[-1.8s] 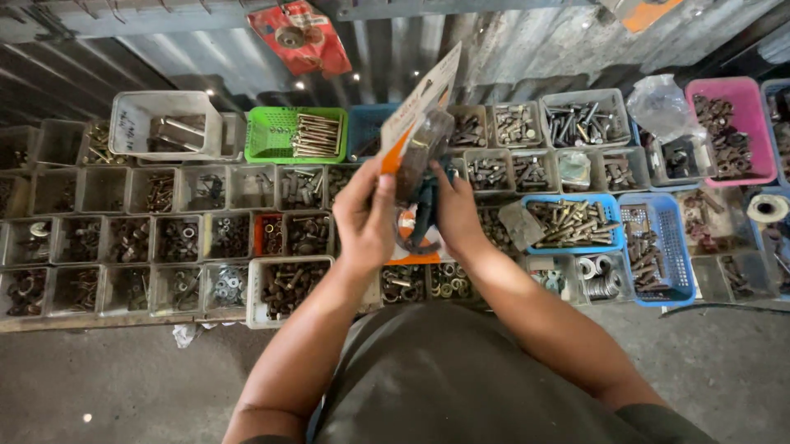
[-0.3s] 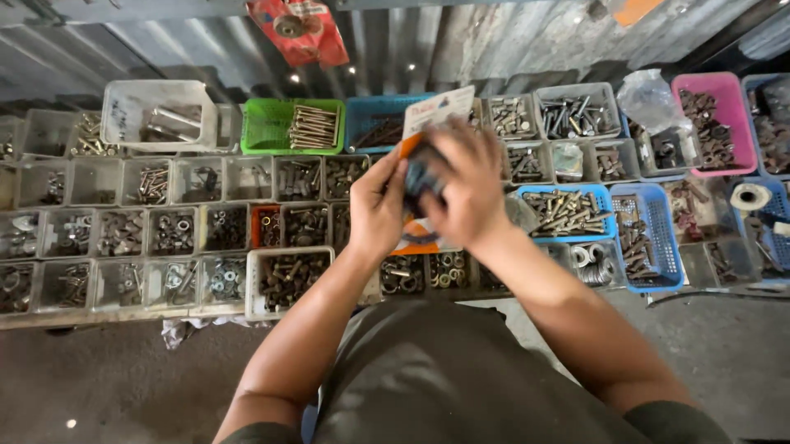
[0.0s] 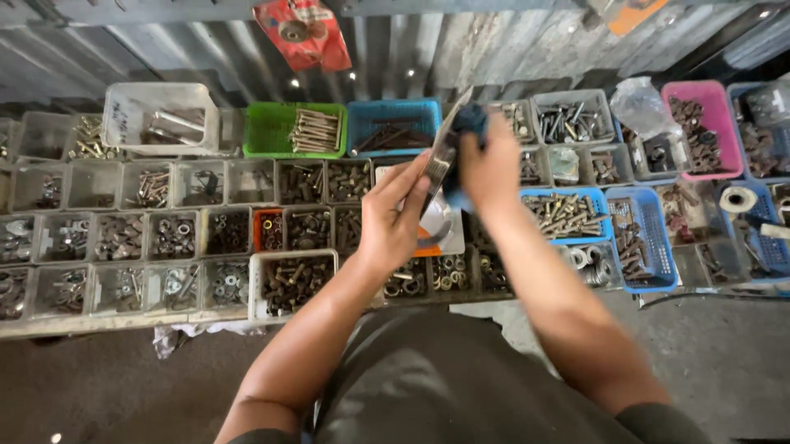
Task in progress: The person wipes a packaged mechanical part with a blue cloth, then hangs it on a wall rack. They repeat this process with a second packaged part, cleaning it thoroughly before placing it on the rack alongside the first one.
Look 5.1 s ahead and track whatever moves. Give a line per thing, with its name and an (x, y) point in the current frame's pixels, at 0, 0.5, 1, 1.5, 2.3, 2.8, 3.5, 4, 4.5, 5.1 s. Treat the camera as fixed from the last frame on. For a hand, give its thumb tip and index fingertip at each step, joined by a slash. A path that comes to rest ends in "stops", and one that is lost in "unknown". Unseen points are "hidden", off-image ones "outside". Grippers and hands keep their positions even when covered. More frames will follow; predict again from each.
orange and white clutch plate package: (442, 154) (416, 188) (421, 205) (436, 213) (509, 186) (488, 188) (440, 179) (392, 153) (403, 162) (431, 187)
blue cloth: (464, 142) (378, 200) (357, 177) (467, 167) (545, 141) (560, 125) (456, 118) (394, 192) (471, 188) (475, 160)
left hand: (430, 181)/(431, 155) (378, 177)/(396, 157) (390, 207)/(405, 196) (427, 209)/(434, 200) (475, 190)/(479, 167) (470, 194)/(477, 183) (422, 176)/(434, 163) (338, 140)/(351, 133) (341, 144)/(360, 136) (385, 162)/(401, 157)
right hand: (467, 138)/(467, 113) (396, 202)/(383, 167) (383, 196)/(379, 154) (455, 157)/(456, 130) (473, 199)/(456, 162) (516, 145)/(511, 122) (425, 158)/(435, 122) (397, 228)/(395, 206) (472, 176)/(461, 165) (455, 143)/(439, 135)

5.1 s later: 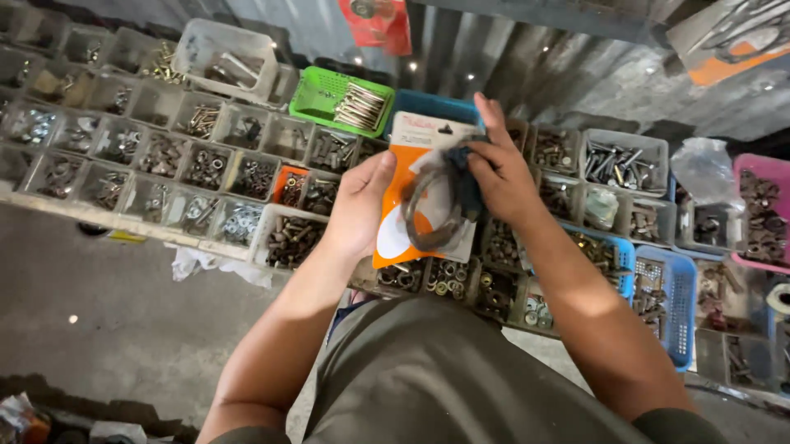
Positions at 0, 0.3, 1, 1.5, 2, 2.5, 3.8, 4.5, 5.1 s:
orange and white clutch plate package: (428, 191) (419, 191) (434, 177) (440, 193) (417, 163) (469, 84) hidden hidden hidden
blue cloth: (464, 175) (398, 182) (501, 183) (444, 176) (472, 206) (442, 214) stops
left hand: (390, 156)/(408, 155) (377, 163)/(398, 165) (391, 131)/(409, 139) (433, 164)/(449, 176) (375, 124)/(391, 119) (398, 27)/(412, 63) unknown
right hand: (469, 156)/(456, 144) (388, 195)/(391, 181) (499, 193)/(492, 173) (468, 184)/(449, 175) (456, 235)/(452, 217) (557, 153)/(575, 128) unknown

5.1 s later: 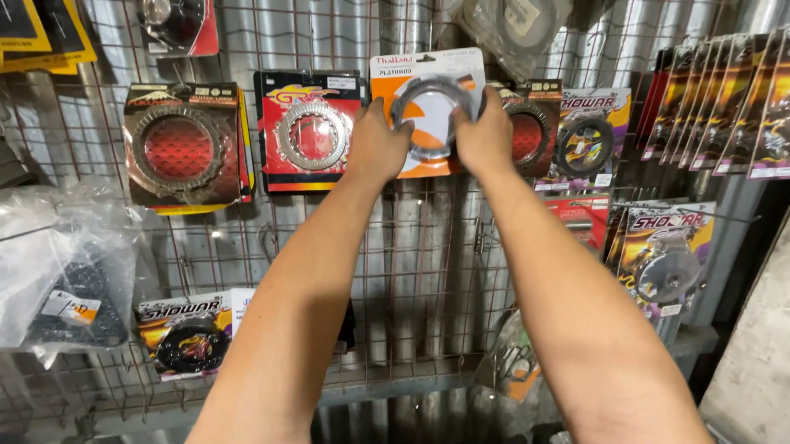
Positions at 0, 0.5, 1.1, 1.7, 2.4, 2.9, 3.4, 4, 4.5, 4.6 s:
orange and white clutch plate package: (427, 113) (431, 111) (428, 120) (424, 146) (432, 149) (439, 166) hidden hidden hidden hidden
left hand: (411, 125)/(382, 104) (414, 126)/(387, 99) (408, 143)/(394, 117) (418, 91)/(418, 86) (431, 108)/(425, 87) (429, 119)/(441, 101) (404, 337)/(400, 326) outside outside outside
right hand: (456, 107)/(483, 90) (459, 116)/(484, 97) (457, 130)/(470, 119) (433, 89)/(432, 81) (445, 87)/(447, 87) (458, 106)/(455, 100) (408, 353)/(404, 353) outside outside outside

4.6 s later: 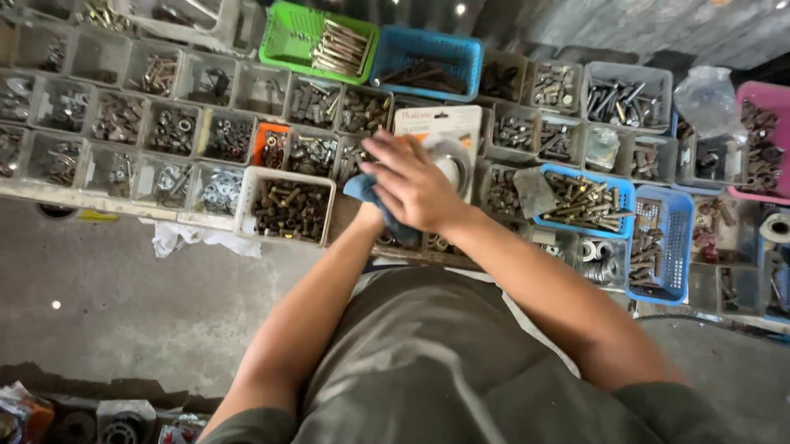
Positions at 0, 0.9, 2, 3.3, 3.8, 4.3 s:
orange and white clutch plate package: (438, 158) (483, 136) (430, 107) (414, 103) (459, 125) (413, 93)
blue cloth: (377, 200) (511, 95) (460, 132) (470, 160) (395, 89) (428, 99)
left hand: (387, 168)/(392, 152) (451, 143)/(461, 121) (404, 119)/(413, 100) (363, 92)/(369, 83) (410, 129)/(427, 122) (378, 109)/(388, 92)
right hand: (369, 180)/(365, 167) (495, 107)/(486, 101) (451, 136)/(462, 115) (480, 171)/(470, 154) (412, 137)/(398, 103) (426, 145)/(420, 106)

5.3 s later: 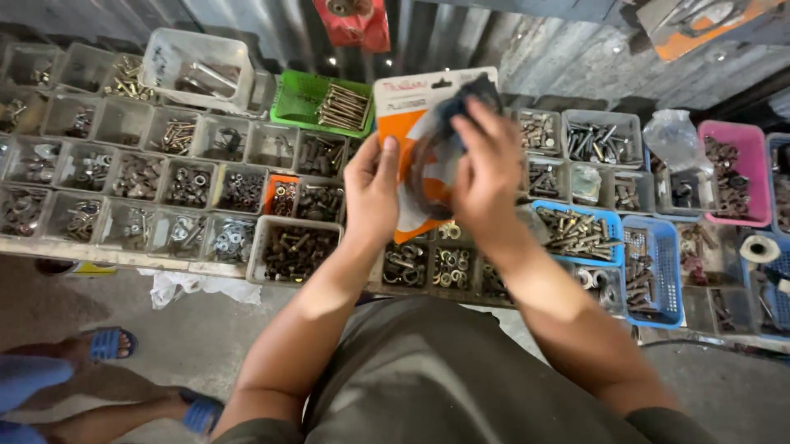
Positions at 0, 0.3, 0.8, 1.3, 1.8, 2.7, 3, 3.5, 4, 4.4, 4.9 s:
orange and white clutch plate package: (434, 148) (407, 128) (422, 130) (458, 175) (452, 175) (421, 151) (412, 141) (392, 135) (421, 131) (446, 145) (412, 126)
blue cloth: (467, 113) (438, 152) (446, 157) (416, 145) (425, 130) (484, 185) (479, 156) (406, 200) (415, 160) (461, 148) (422, 142)
left hand: (389, 139)/(402, 131) (362, 126)/(371, 113) (382, 123)/(394, 113) (417, 167)/(427, 164) (415, 173)/(429, 167) (375, 147)/(384, 141) (370, 139)/(385, 136) (365, 135)/(370, 124) (401, 144)/(402, 129) (435, 197)/(437, 146) (401, 162)/(410, 132)
right hand: (466, 152)/(451, 120) (441, 189)/(426, 162) (448, 193)/(430, 176) (414, 164)/(408, 126) (411, 151)/(411, 106) (485, 164)/(479, 164) (475, 168)/(481, 143) (405, 211)/(399, 189) (415, 185)/(405, 144) (455, 122)/(444, 113) (418, 163)/(432, 109)

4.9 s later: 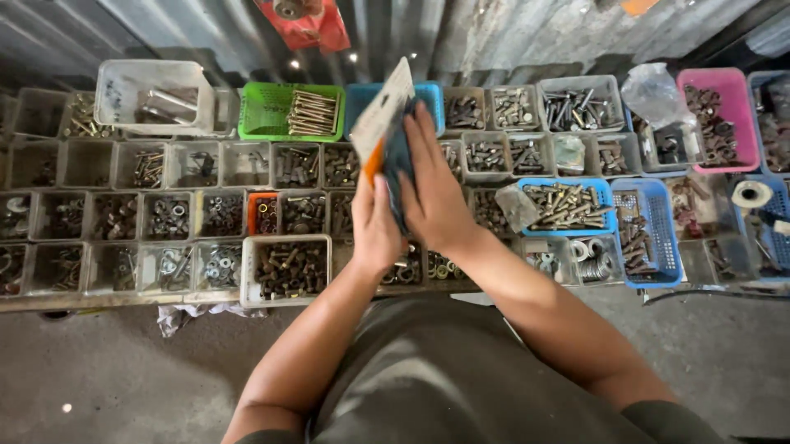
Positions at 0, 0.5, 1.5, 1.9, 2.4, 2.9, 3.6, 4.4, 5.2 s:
orange and white clutch plate package: (386, 138) (396, 142) (404, 150) (388, 140) (381, 141) (400, 159) (433, 176) (432, 141) (408, 128)
blue cloth: (399, 154) (409, 185) (448, 184) (444, 179) (438, 158) (454, 164) (414, 160) (427, 139) (443, 169)
left hand: (381, 177)/(386, 145) (370, 161)/(377, 150) (363, 148)/(372, 139) (345, 147)/(351, 134) (331, 156)/(341, 141) (359, 160)/(370, 150) (357, 160)/(406, 161) (382, 154)/(416, 168) (359, 130)/(381, 118)
right hand: (398, 174)/(404, 119) (404, 200)/(404, 157) (451, 191)/(444, 163) (435, 206)/(418, 186) (422, 206)/(407, 178) (468, 139)/(462, 112) (386, 225)/(369, 167) (392, 196)/(402, 139) (436, 202)/(433, 164)

